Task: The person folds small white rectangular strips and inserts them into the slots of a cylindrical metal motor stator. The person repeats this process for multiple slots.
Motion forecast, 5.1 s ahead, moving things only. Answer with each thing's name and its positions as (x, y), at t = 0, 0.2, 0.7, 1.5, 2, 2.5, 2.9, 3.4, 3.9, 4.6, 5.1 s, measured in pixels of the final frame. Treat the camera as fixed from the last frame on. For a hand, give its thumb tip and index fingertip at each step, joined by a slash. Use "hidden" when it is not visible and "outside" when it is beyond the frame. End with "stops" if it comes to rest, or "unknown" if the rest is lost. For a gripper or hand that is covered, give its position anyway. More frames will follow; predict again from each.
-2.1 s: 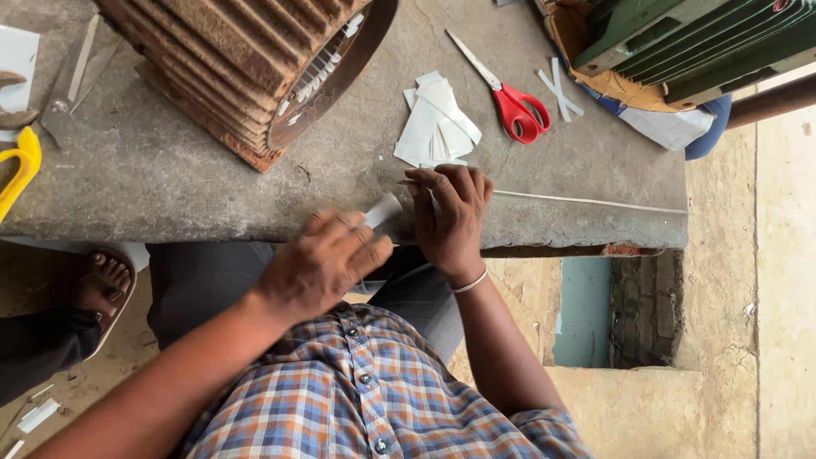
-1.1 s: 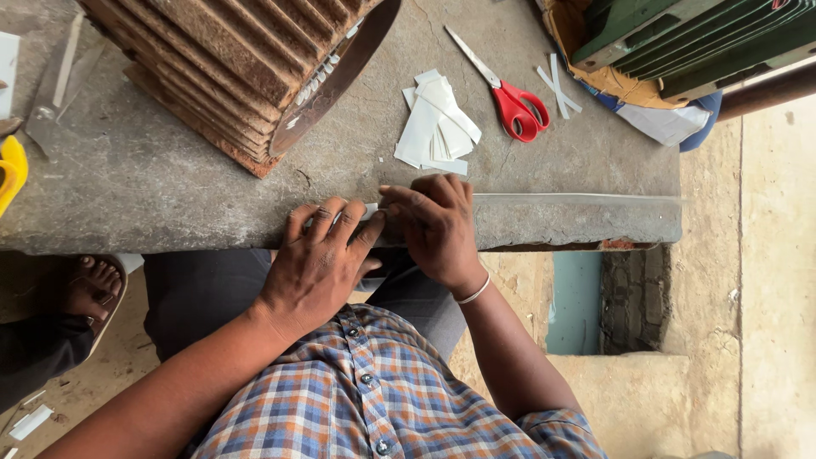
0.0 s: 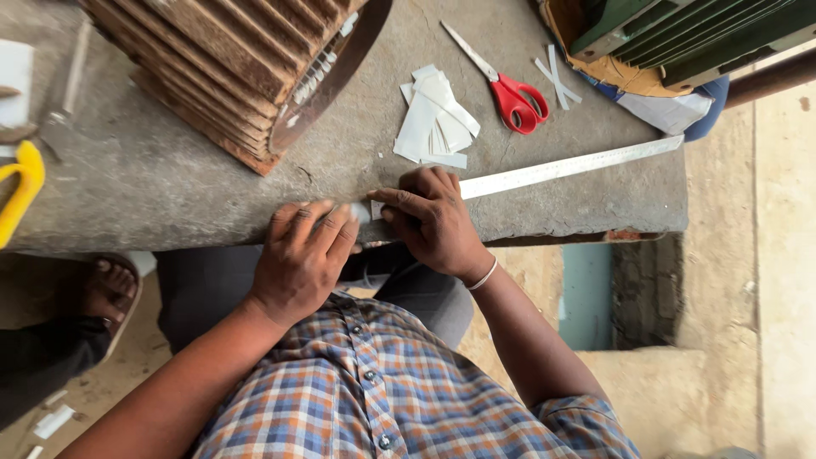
small white strip: (334, 210) (344, 222) (374, 254) (358, 229) (353, 229) (321, 212) (367, 84) (351, 80) hidden hidden (339, 61)
left hand: (348, 240)/(349, 223) (345, 247)/(350, 230) (366, 242)/(367, 242) (340, 234)/(340, 218) (337, 229)/(330, 216) (303, 210)/(298, 195) (162, 119)/(160, 112) outside outside outside outside
right hand: (387, 219)/(375, 194) (382, 230)/(379, 205) (381, 239)/(377, 242) (354, 247)/(359, 219) (344, 244)/(347, 220) (312, 232)/(319, 195) (347, 77)/(355, 60) (332, 70)/(338, 55) (329, 76)/(331, 55) (331, 81)/(328, 62) (333, 78)/(336, 65)

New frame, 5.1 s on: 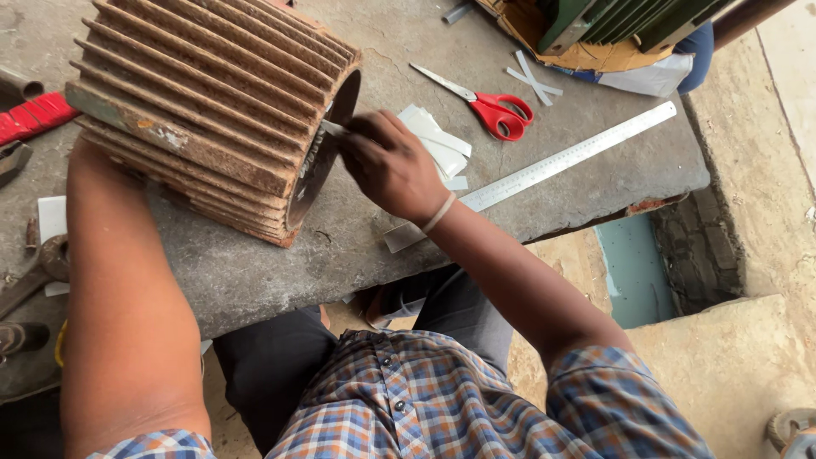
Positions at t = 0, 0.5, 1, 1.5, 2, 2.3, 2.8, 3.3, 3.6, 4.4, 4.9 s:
small white strip: (334, 129) (324, 125) (326, 116) (326, 112) (317, 120) (313, 125) (315, 125) hidden hidden hidden hidden
small white strip: hidden hidden hidden hidden hidden hidden hidden hidden hidden (395, 252) (400, 313)
left hand: (179, 10)/(185, 5) outside outside outside (178, 25)/(173, 13) (185, 47)/(177, 33) (180, 47)/(170, 33) (139, 46)/(120, 24) (114, 149)/(66, 117) (393, 248)/(381, 224) (397, 276)/(400, 260)
right hand: (333, 145)/(333, 133) (329, 147)/(324, 131) (331, 140)/(329, 118) (335, 134)/(355, 104) (328, 150)/(341, 114) (321, 161)/(334, 122) (326, 156)/(341, 116) (431, 118)/(431, 100) (428, 149)/(436, 110) (404, 289)/(404, 241) (412, 281)/(412, 261)

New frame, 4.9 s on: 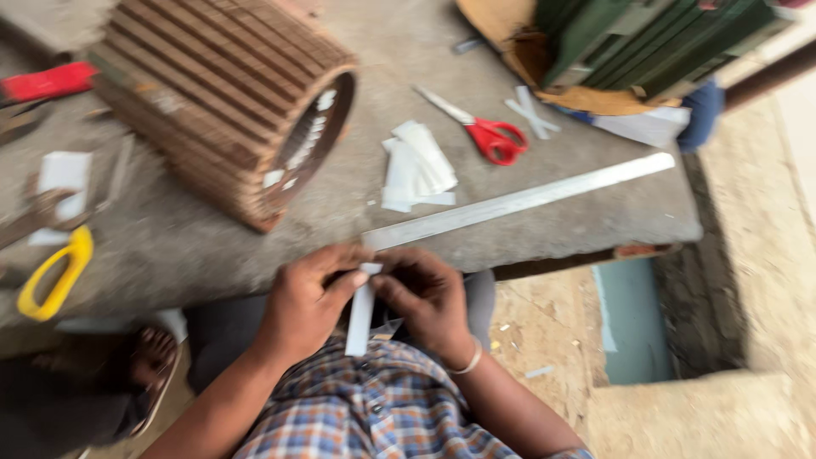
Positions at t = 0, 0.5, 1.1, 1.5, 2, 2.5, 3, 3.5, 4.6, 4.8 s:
small white strip: (361, 311) (377, 314) (378, 311) (375, 307) (370, 308) (373, 305) (408, 290) (380, 316) (383, 315) (372, 301)
left hand: (363, 274)/(369, 259) (378, 278)/(378, 262) (379, 280)/(379, 267) (379, 275)/(378, 267) (382, 285)/(381, 282) (379, 291)/(381, 292) (377, 288)/(378, 279) (382, 280)/(380, 265) (382, 281)/(382, 270) (379, 280)/(376, 278)
right hand: (378, 282)/(381, 263) (392, 279)/(393, 274) (392, 280)/(391, 270) (394, 272)/(390, 268) (392, 283)/(393, 281) (389, 295)/(391, 294) (420, 264)/(422, 248) (393, 282)/(396, 280) (397, 279)/(395, 272) (392, 283)/(392, 279)

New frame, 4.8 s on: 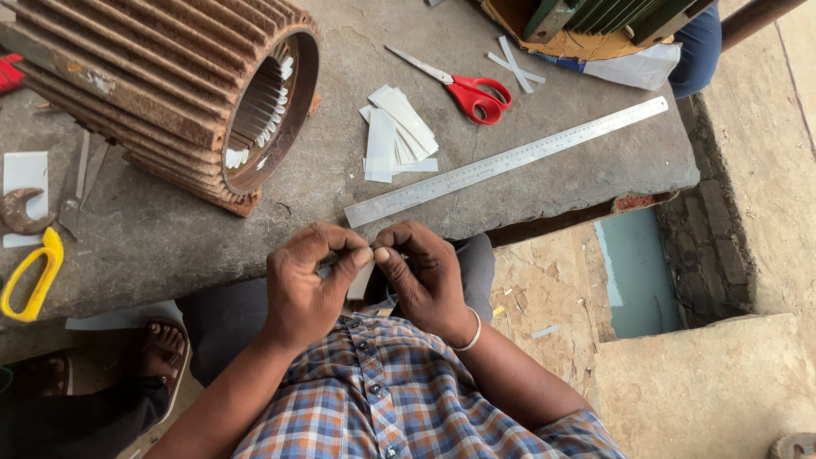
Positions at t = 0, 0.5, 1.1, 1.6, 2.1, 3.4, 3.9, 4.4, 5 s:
steel ruler: (509, 159) (507, 160) (533, 153) (518, 165) (518, 159) (539, 168) (522, 172) (522, 167) (512, 156)
small white strip: (361, 277) (312, 264) (313, 234) (331, 231) (328, 230) (322, 233) (329, 232) (326, 235) (325, 226)
left hand: (366, 254)/(363, 253) (329, 258)/(325, 252) (368, 274)/(353, 232) (356, 259)/(368, 230) (348, 254)/(353, 223) (315, 254)/(325, 242) (357, 267)/(365, 229) (346, 261)/(361, 232) (351, 256)/(351, 223)
right hand: (379, 256)/(379, 252) (369, 251)/(362, 212) (396, 191)/(393, 185) (371, 215)/(361, 200) (371, 211)/(358, 197) (389, 206)/(379, 193) (379, 222)/(359, 203) (367, 210)/(354, 195) (378, 226)/(363, 209)

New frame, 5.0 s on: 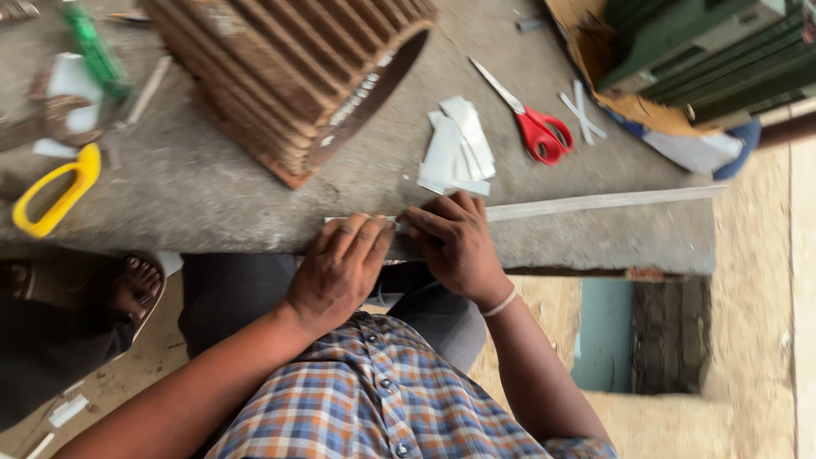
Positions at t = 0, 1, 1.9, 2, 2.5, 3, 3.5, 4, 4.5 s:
small white strip: (360, 219) (395, 245) (386, 255) (386, 255) (377, 240) (395, 91) (392, 100) hidden hidden
left hand: (376, 255)/(386, 224) (390, 252)/(393, 232) (373, 261)/(374, 247) (373, 261)/(375, 247) (353, 243)/(349, 229) (233, 174)/(213, 150) (240, 173)/(219, 150) (241, 171)/(228, 162) (239, 170)/(229, 165)
right hand: (413, 234)/(403, 214) (392, 268)/(398, 243) (379, 268)/(382, 251) (381, 266)/(382, 249) (358, 259)/(366, 232) (381, 88)/(389, 71) (377, 89)/(383, 78) (376, 99)/(376, 77) (377, 98)/(376, 82)

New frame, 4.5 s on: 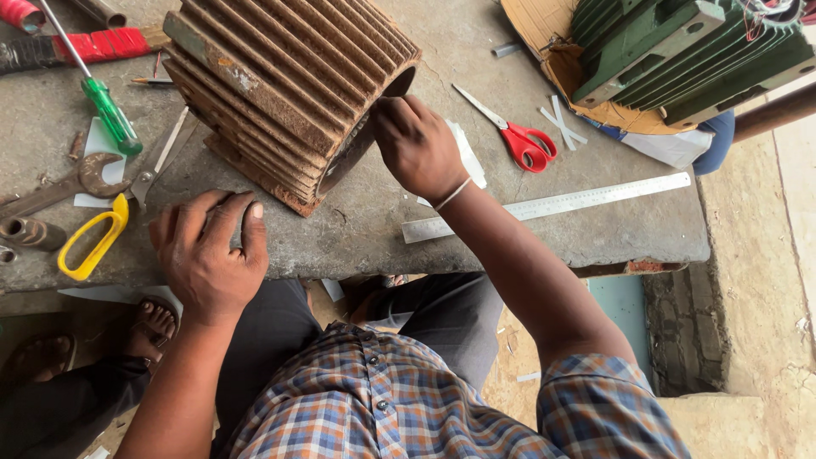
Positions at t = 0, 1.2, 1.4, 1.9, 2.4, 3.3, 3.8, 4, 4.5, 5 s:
small white strip: hidden hidden hidden hidden hidden hidden hidden (451, 146) (492, 136) (395, 269)
left hand: (256, 205)/(246, 201) (259, 205)/(250, 205) (261, 205)/(252, 205) (260, 207)/(254, 207) (259, 207)/(248, 206) (246, 217)/(240, 210) (237, 226)/(234, 224) (238, 215)/(231, 213) (281, 242)/(278, 230) (380, 246)/(375, 224)
right hand: (375, 128)/(372, 114) (382, 133)/(379, 117) (374, 125)/(372, 112) (376, 116)/(382, 102) (382, 105)/(414, 96) (491, 132)/(491, 119) (456, 174)/(474, 145) (457, 170)/(473, 149) (506, 156)/(506, 146) (416, 308)/(428, 268)

